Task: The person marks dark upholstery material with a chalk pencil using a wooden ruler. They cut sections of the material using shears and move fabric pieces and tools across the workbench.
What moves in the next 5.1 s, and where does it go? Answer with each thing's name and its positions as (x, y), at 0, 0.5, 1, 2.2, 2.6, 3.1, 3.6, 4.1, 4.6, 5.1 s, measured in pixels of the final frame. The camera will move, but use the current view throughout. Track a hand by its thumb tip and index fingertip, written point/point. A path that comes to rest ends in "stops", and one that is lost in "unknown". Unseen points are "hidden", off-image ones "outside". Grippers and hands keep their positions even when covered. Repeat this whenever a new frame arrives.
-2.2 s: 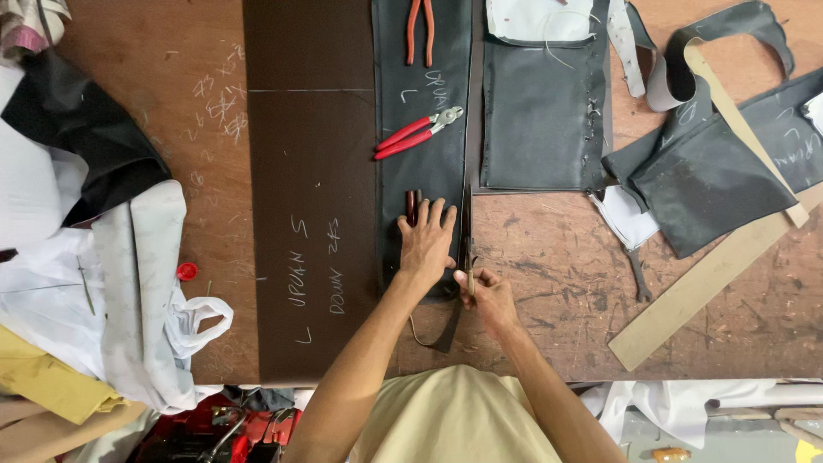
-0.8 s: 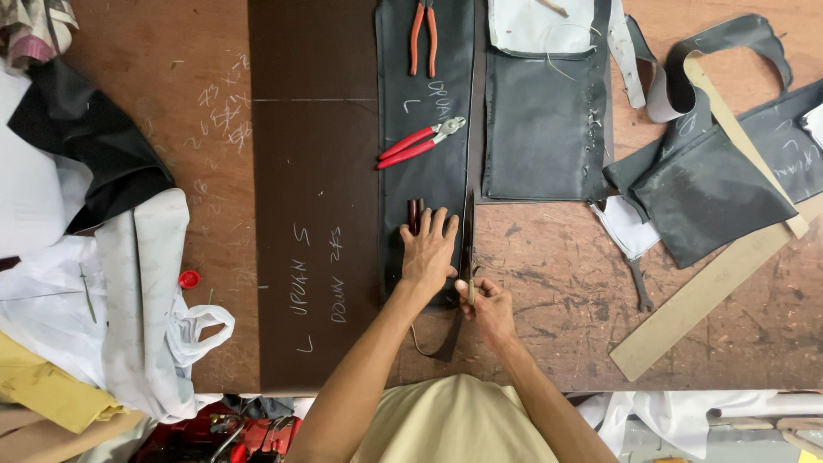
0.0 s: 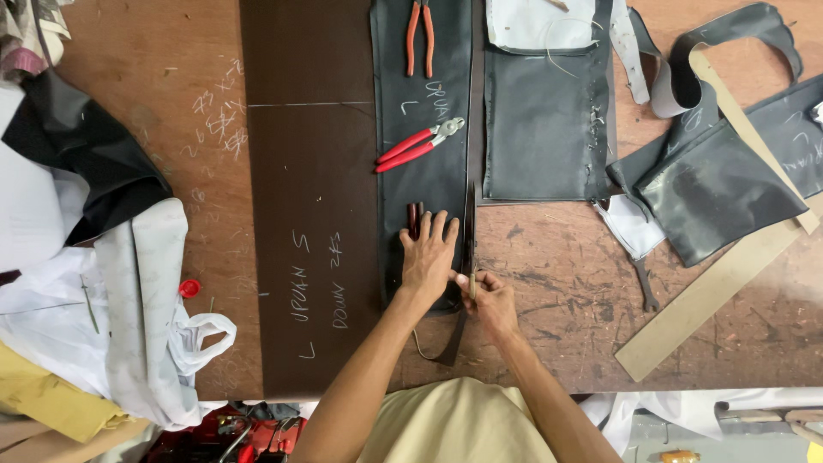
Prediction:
large metal shears with wrapped handles: (472, 250) (471, 243) (470, 244) (466, 226) (468, 214) (469, 200) (470, 187) (469, 176) (470, 161) (470, 152)
left hand: (454, 277)/(454, 219) (451, 273)/(453, 220) (453, 229)/(457, 194) (444, 181)/(454, 115) (444, 181)/(452, 113) (445, 180)/(452, 111) (445, 180)/(450, 111) (445, 178)/(450, 110) (444, 174)/(450, 106) (444, 173)/(451, 103)
right hand: (461, 277)/(466, 284) (460, 270)/(466, 277) (460, 271)/(465, 276) (456, 256)/(461, 262) (457, 244)/(463, 253) (458, 229)/(464, 238) (459, 215)/(464, 225) (458, 203)/(465, 215) (457, 188)/(463, 199) (457, 178)/(463, 190)

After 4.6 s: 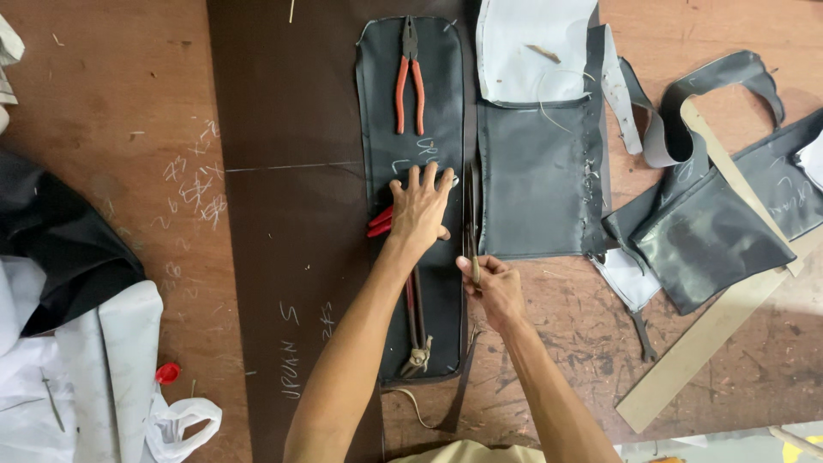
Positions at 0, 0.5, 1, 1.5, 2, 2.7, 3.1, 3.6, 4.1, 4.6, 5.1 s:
large metal shears with wrapped handles: (472, 229) (471, 219) (472, 209) (477, 192) (475, 192) (474, 203) (479, 205) (488, 230) (491, 228) (489, 217) (485, 198)
left hand: (444, 238)/(448, 169) (444, 237)/(449, 166) (444, 237)/(449, 168) (447, 233)/(452, 165) (453, 183)/(454, 141) (446, 113)/(455, 22) (445, 122)/(449, 36) (446, 125)/(445, 41) (451, 122)/(447, 39) (448, 122)/(446, 36) (448, 116)/(449, 25)
right hand: (461, 259)/(466, 268) (460, 248)/(465, 258) (461, 239)/(466, 250) (463, 223)/(470, 237) (461, 225)/(470, 237) (463, 236)/(469, 240) (469, 239)/(474, 244) (479, 267)/(485, 267) (486, 272)/(492, 270) (486, 261)/(489, 259) (482, 241)/(487, 240)

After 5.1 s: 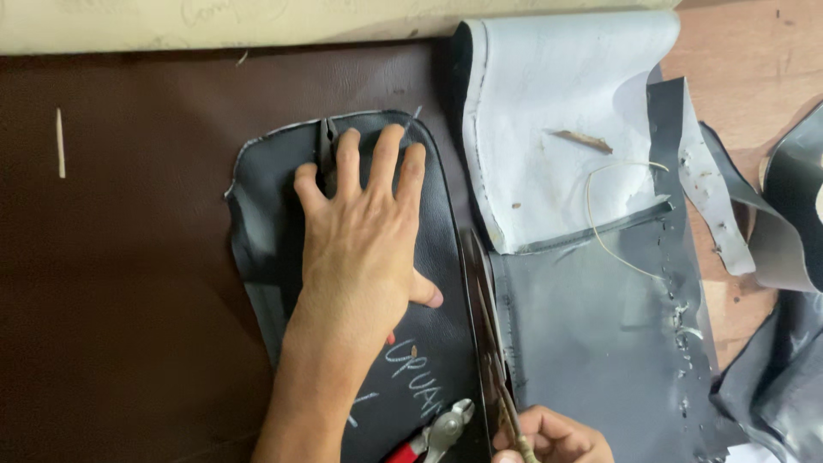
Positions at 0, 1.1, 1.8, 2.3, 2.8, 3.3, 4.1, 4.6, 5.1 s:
large metal shears with wrapped handles: (492, 360) (492, 316) (491, 284) (487, 252) (487, 232) (492, 208) (506, 182) (519, 169) (529, 158)
left hand: (432, 304)/(413, 145) (427, 298)/(411, 132) (427, 292)/(412, 127) (427, 289)/(413, 124) stops
right hand: (502, 453)/(510, 445) (493, 387)/(502, 386) (490, 357)/(502, 365) (490, 322)/(507, 336) (498, 300)/(514, 320) (512, 276)/(527, 287) (541, 253)/(558, 264) (558, 233)/(569, 233) (577, 218)/(582, 220)

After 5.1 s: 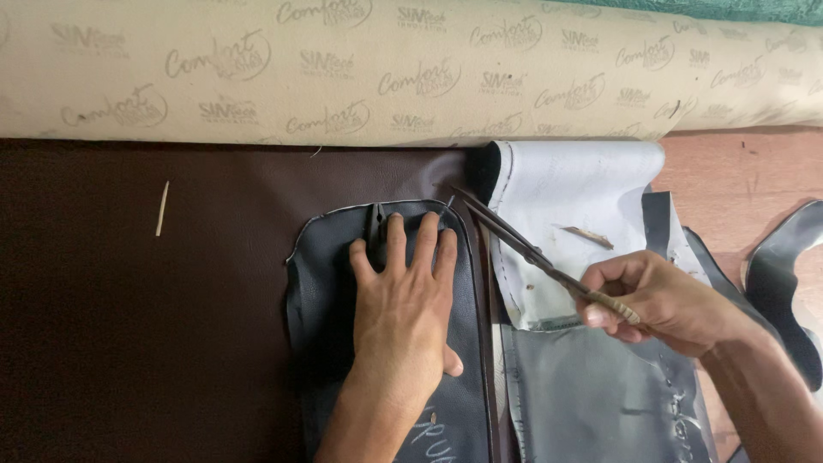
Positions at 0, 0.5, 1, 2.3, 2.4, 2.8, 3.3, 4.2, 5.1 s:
large metal shears with wrapped handles: (541, 262) (549, 248) (553, 241) (541, 195) (542, 195) (532, 188) (517, 178) (508, 177) (504, 174)
left hand: (454, 376)/(446, 233) (455, 375)/(446, 231) (454, 380)/(447, 232) (449, 373)/(450, 224) (449, 371)/(449, 224) (449, 366)/(450, 222) (448, 365)/(451, 223) (444, 358)/(454, 228) (452, 350)/(460, 233)
right hand: (588, 315)/(592, 316) (595, 300)/(599, 295) (593, 288)/(607, 287) (597, 233)/(610, 223) (600, 233)/(609, 220) (592, 223)/(602, 212) (581, 212)/(590, 199) (563, 210)/(568, 197) (552, 204)/(569, 188)

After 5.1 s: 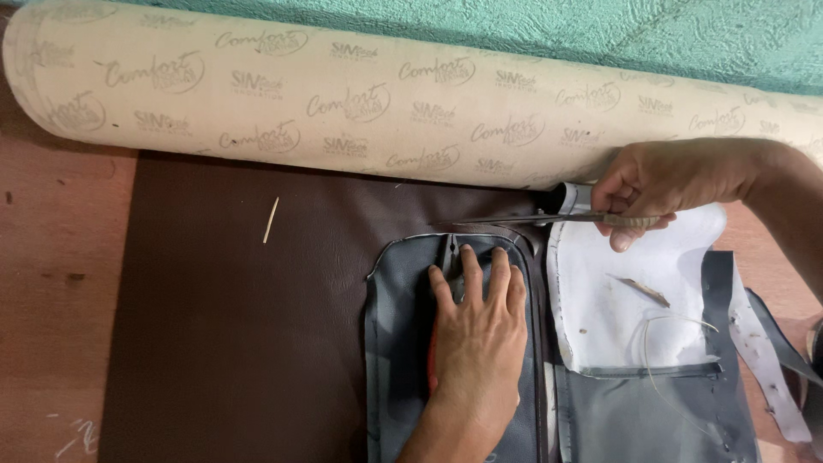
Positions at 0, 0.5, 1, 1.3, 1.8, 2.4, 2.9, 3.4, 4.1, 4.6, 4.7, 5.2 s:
large metal shears with wrapped handles: (556, 219) (549, 216) (546, 214) (540, 213) (541, 206) (540, 199) (536, 202) (530, 200) (516, 197) (522, 184) (527, 190) (522, 164)
left hand: (493, 385)/(510, 270) (492, 377)/(511, 268) (466, 336)/(437, 253) (489, 357)/(432, 255) (480, 341)/(438, 252) (492, 342)/(445, 254) (490, 332)/(437, 256) (492, 327)/(437, 252) (498, 327)/(447, 256) (508, 350)/(450, 264) (512, 351)/(451, 273) (525, 374)/(446, 293)
right hand: (603, 252)/(619, 239) (597, 251)/(613, 236) (603, 247)/(601, 232) (601, 243)/(598, 229) (601, 240)/(600, 215) (604, 224)/(589, 200) (597, 229)/(589, 203) (588, 230)/(585, 204) (576, 226)/(575, 192) (601, 196)/(583, 167) (602, 201)/(588, 174) (614, 159)/(589, 137)

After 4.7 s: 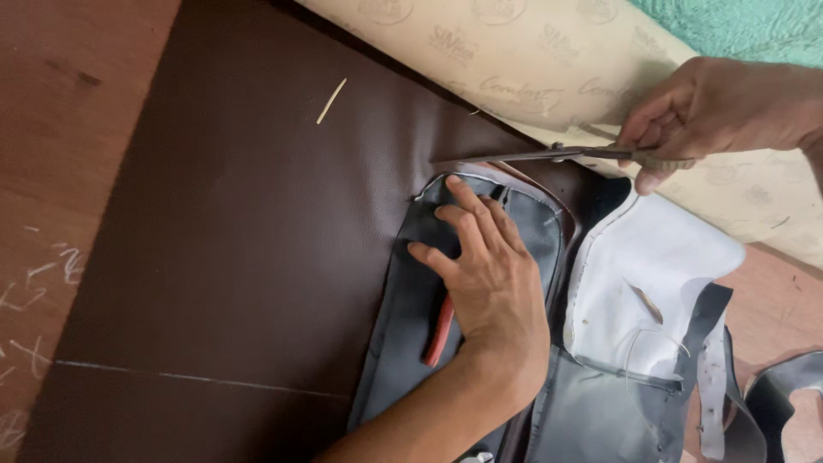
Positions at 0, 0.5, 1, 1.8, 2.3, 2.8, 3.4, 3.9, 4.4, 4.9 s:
large metal shears with wrapped handles: (566, 153) (554, 133) (554, 131) (469, 141) (463, 140) (479, 137) (510, 120) (520, 118) stops
left hand: (505, 293)/(478, 199) (510, 317)/(469, 215) (521, 325)/(472, 223) (512, 316)/(464, 220) (515, 314)/(462, 224) (518, 311)/(470, 223) (513, 309)/(470, 226) (514, 312)/(469, 224) (517, 319)/(468, 224) (508, 314)/(474, 220)
right hand: (637, 187)/(630, 159) (644, 161)/(629, 132) (620, 181)/(606, 149) (453, 292)/(457, 261) (453, 293)/(457, 263) (459, 291)/(463, 264) (462, 291)/(466, 264) (466, 293)/(470, 268) stops

